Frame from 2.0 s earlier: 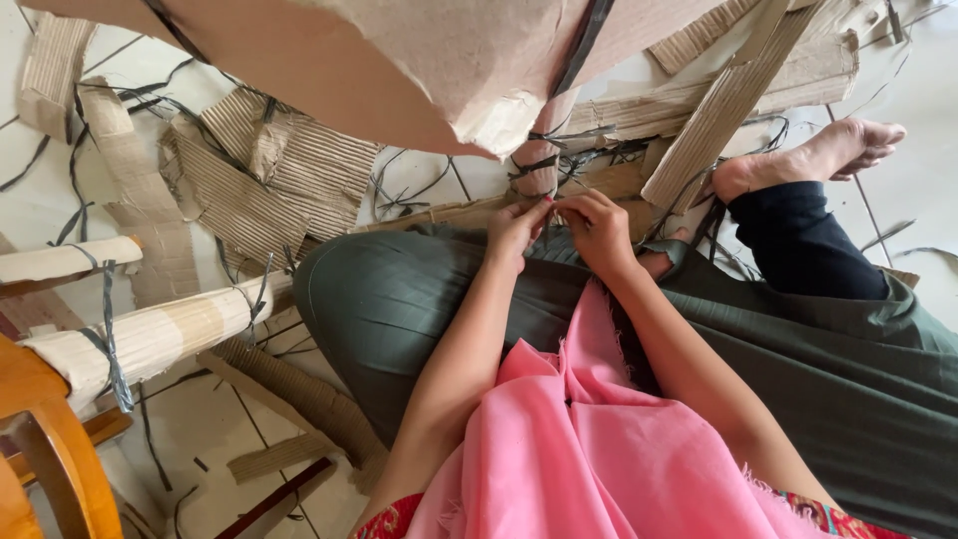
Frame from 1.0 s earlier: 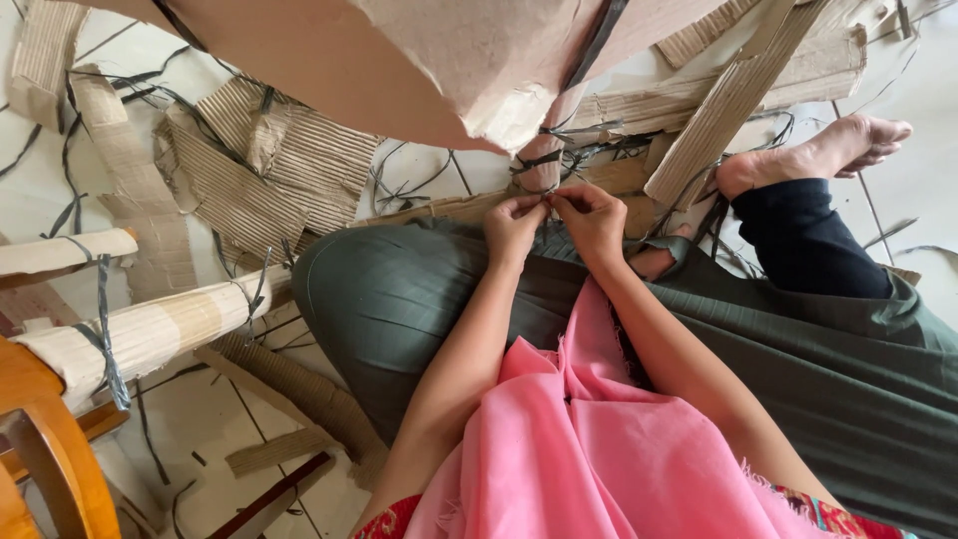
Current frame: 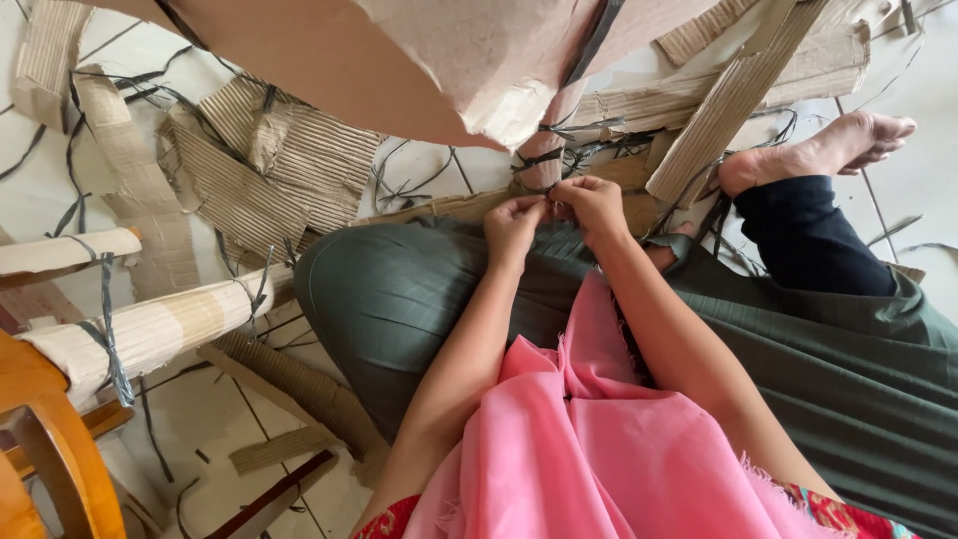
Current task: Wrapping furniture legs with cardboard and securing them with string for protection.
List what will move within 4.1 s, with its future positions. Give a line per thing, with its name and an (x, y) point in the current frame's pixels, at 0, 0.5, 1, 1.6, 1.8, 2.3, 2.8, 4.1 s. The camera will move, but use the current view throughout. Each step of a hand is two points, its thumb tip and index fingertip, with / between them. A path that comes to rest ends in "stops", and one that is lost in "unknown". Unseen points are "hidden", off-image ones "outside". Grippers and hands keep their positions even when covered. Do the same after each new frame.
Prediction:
left hand: (547, 205)/(546, 199) (549, 195)/(545, 194) (546, 201)/(543, 201) (524, 193)/(521, 196) (519, 191)/(521, 194) (534, 193)/(529, 197) (529, 195)/(514, 193) (544, 202)/(542, 203)
right hand: (553, 193)/(560, 189) (553, 197)/(558, 186) (550, 227)/(561, 191) (559, 205)/(561, 200) (571, 199)/(574, 194) (574, 197)/(578, 190) (570, 201)/(573, 194) (585, 195)/(586, 192)

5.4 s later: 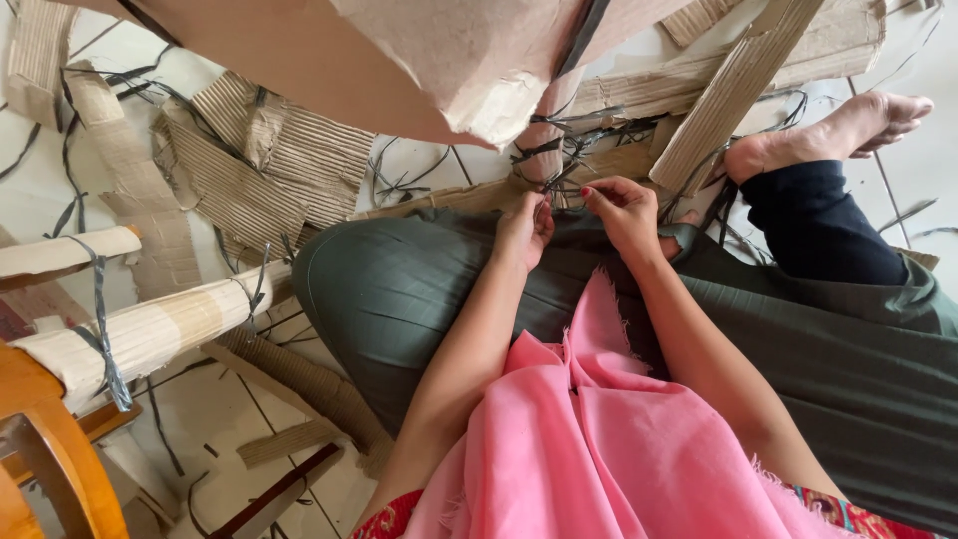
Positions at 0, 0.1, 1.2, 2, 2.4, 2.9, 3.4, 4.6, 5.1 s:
black plastic string: (557, 186) (558, 186) (549, 183) (530, 167) stops
bundle of corrugated cardboard strips: (730, 87) (730, 87) (730, 87) (730, 87) (758, 73) (766, 83) (753, 88) (701, 98) (709, 88)
left hand: (545, 195)/(541, 194) (545, 195)/(542, 193) (546, 177)/(508, 183) (556, 202)/(515, 176) (563, 215)/(506, 180) (576, 218)/(526, 181) (584, 221)/(583, 180) (611, 191)/(585, 153) (632, 169)/(566, 130)
right hand: (585, 190)/(587, 185) (586, 190)/(587, 184) (563, 216)/(551, 217) (623, 189)/(630, 174) (601, 212)/(627, 173) (606, 196)/(663, 145) (598, 215)/(650, 161) (649, 180)/(689, 177) (654, 166)/(674, 179)

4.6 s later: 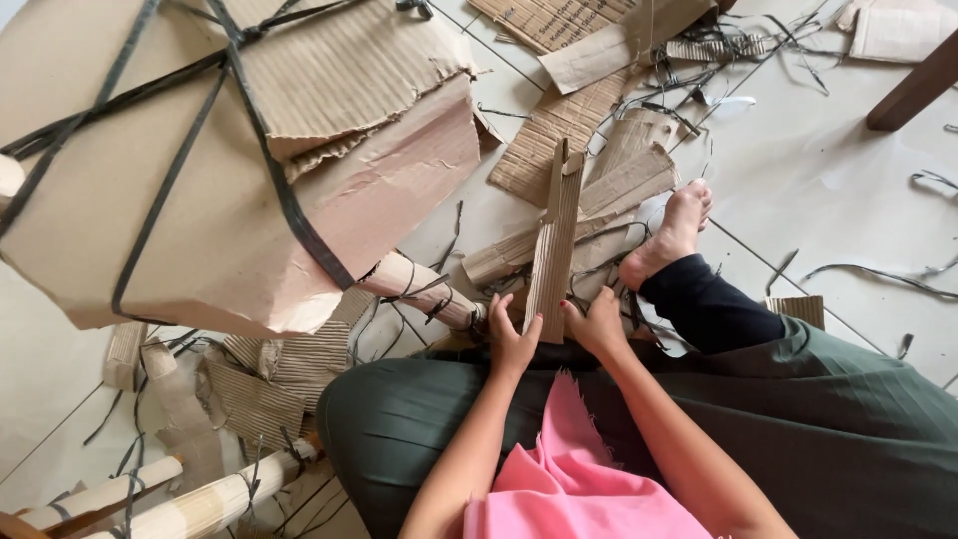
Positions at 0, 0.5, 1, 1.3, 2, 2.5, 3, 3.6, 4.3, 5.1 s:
cardboard-wrapped round wooden table: (232, 150) (232, 150) (232, 150) (244, 193) (254, 213) (258, 220) (255, 217) (281, 227) stops
bundle of corrugated cardboard strips: (557, 240) (556, 231) (545, 231) (535, 234) (514, 241) (511, 244) (500, 236) (554, 212) (556, 211) (580, 235)
left hand: (540, 319)/(511, 296) (546, 298)/(490, 285) (538, 330)/(506, 316) (489, 315)/(438, 329) (477, 315)/(461, 304) (470, 311)/(454, 298) (464, 310)/(453, 303) (475, 317)/(452, 300) (552, 284)/(498, 275) (570, 306)/(553, 316)
right hand: (563, 302)/(601, 289) (557, 291)/(589, 294) (545, 286)/(558, 291) (549, 275)/(592, 291) (550, 287)/(555, 283) (546, 287)/(560, 270) (501, 292)/(528, 233) (554, 259)/(607, 204) (569, 264)/(585, 232) (564, 281)/(577, 278)

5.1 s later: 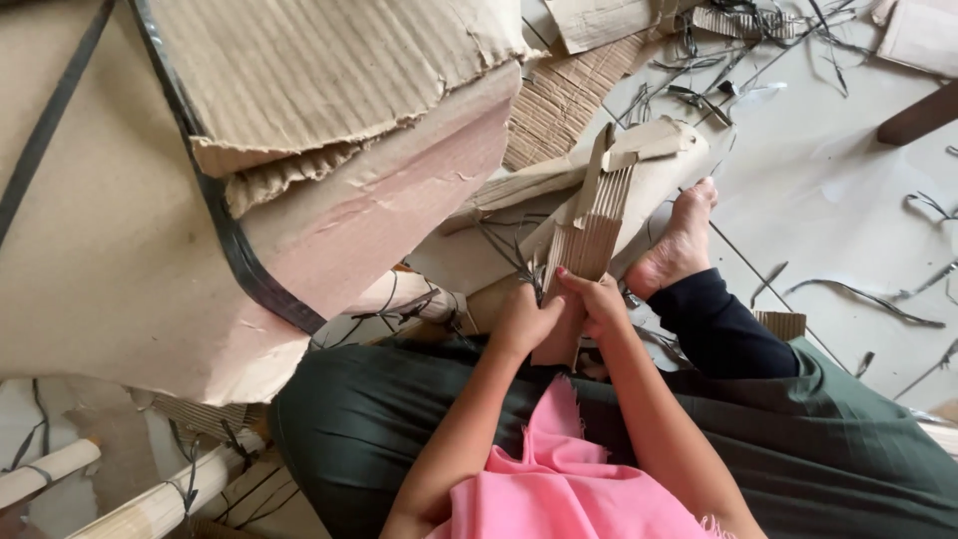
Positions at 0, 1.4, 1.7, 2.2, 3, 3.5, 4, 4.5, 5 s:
bundle of corrugated cardboard strips: (591, 232) (645, 224) (623, 241) (442, 460) (199, 374) outside outside outside outside
left hand: (562, 300)/(541, 307) (572, 294)/(580, 283) (535, 344)/(543, 354) (446, 440)/(422, 374) (413, 442)/(354, 428) (363, 524)/(290, 526) outside outside outside
right hand: (555, 269)/(567, 264) (586, 285)/(599, 265) (568, 315)/(583, 302) (438, 454)/(460, 461) (357, 407)/(356, 386) (200, 522)/(202, 506) outside outside outside

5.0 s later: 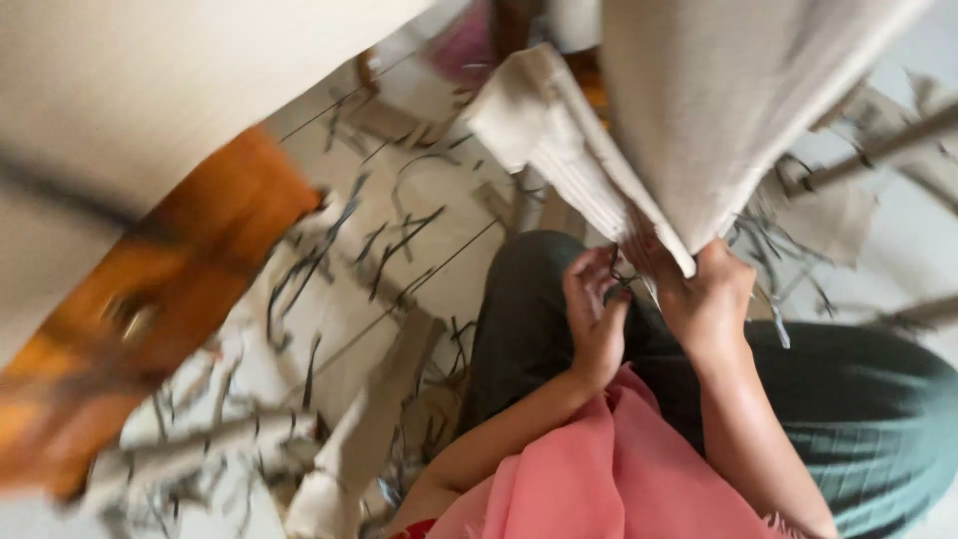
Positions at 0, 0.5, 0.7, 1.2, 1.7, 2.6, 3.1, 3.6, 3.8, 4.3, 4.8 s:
bundle of corrugated cardboard strips: (674, 127) (840, 141) (948, 228) outside outside outside outside (925, 449) stops
left hand: (627, 291)/(593, 250) (789, 292)/(781, 249) (822, 361)/(829, 315) (909, 521)/(928, 481) outside outside (871, 370)/(877, 324) (930, 347)/(904, 319) (899, 323)/(885, 298) (876, 207)/(872, 175) (837, 172)/(822, 152)
right hand: (666, 246)/(685, 258) (837, 287)/(872, 254) (873, 358)/(935, 337) outside outside outside (859, 424)/(897, 433) (841, 328)/(887, 313) (818, 310)/(856, 294) (779, 223)/(807, 205) outside

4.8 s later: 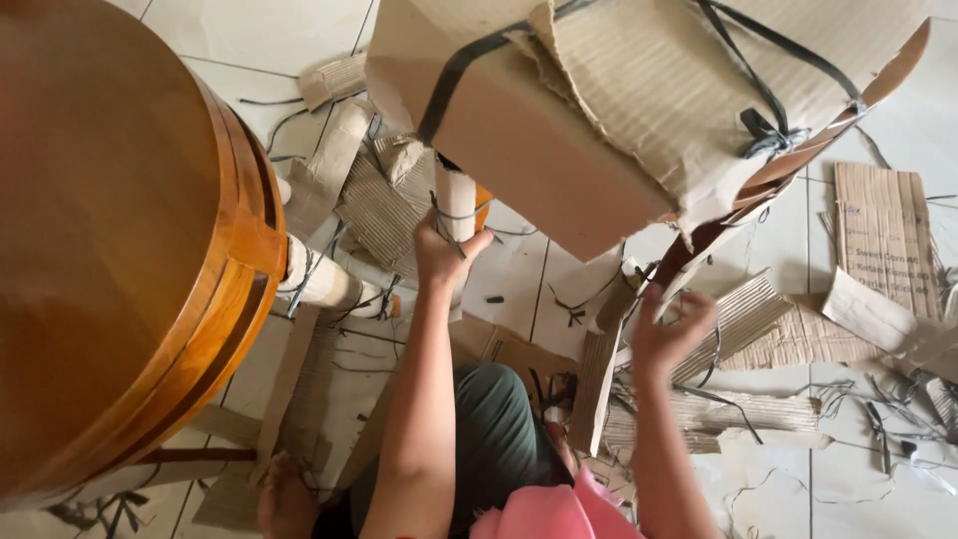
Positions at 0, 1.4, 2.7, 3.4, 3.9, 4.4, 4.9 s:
cardboard-wrapped round wooden table: (629, 97) (514, 160) (500, 125) (517, 126) stops
folded cardboard strip: (599, 374) (599, 374) (599, 374) (688, 338) (677, 325) (692, 356) (692, 442)
left hand: (491, 235)/(470, 216) (592, 330)/(548, 281) (574, 311)/(552, 264) (573, 387)/(565, 376) (569, 374)/(554, 355) (599, 376)/(581, 364) (599, 403)/(591, 387)
right hand: (654, 285)/(684, 293) (556, 358)/(601, 336) (590, 413)/(621, 378) (556, 421)/(570, 386) (562, 395)/(571, 373) (574, 396)/(598, 367) (582, 424)/(600, 405)

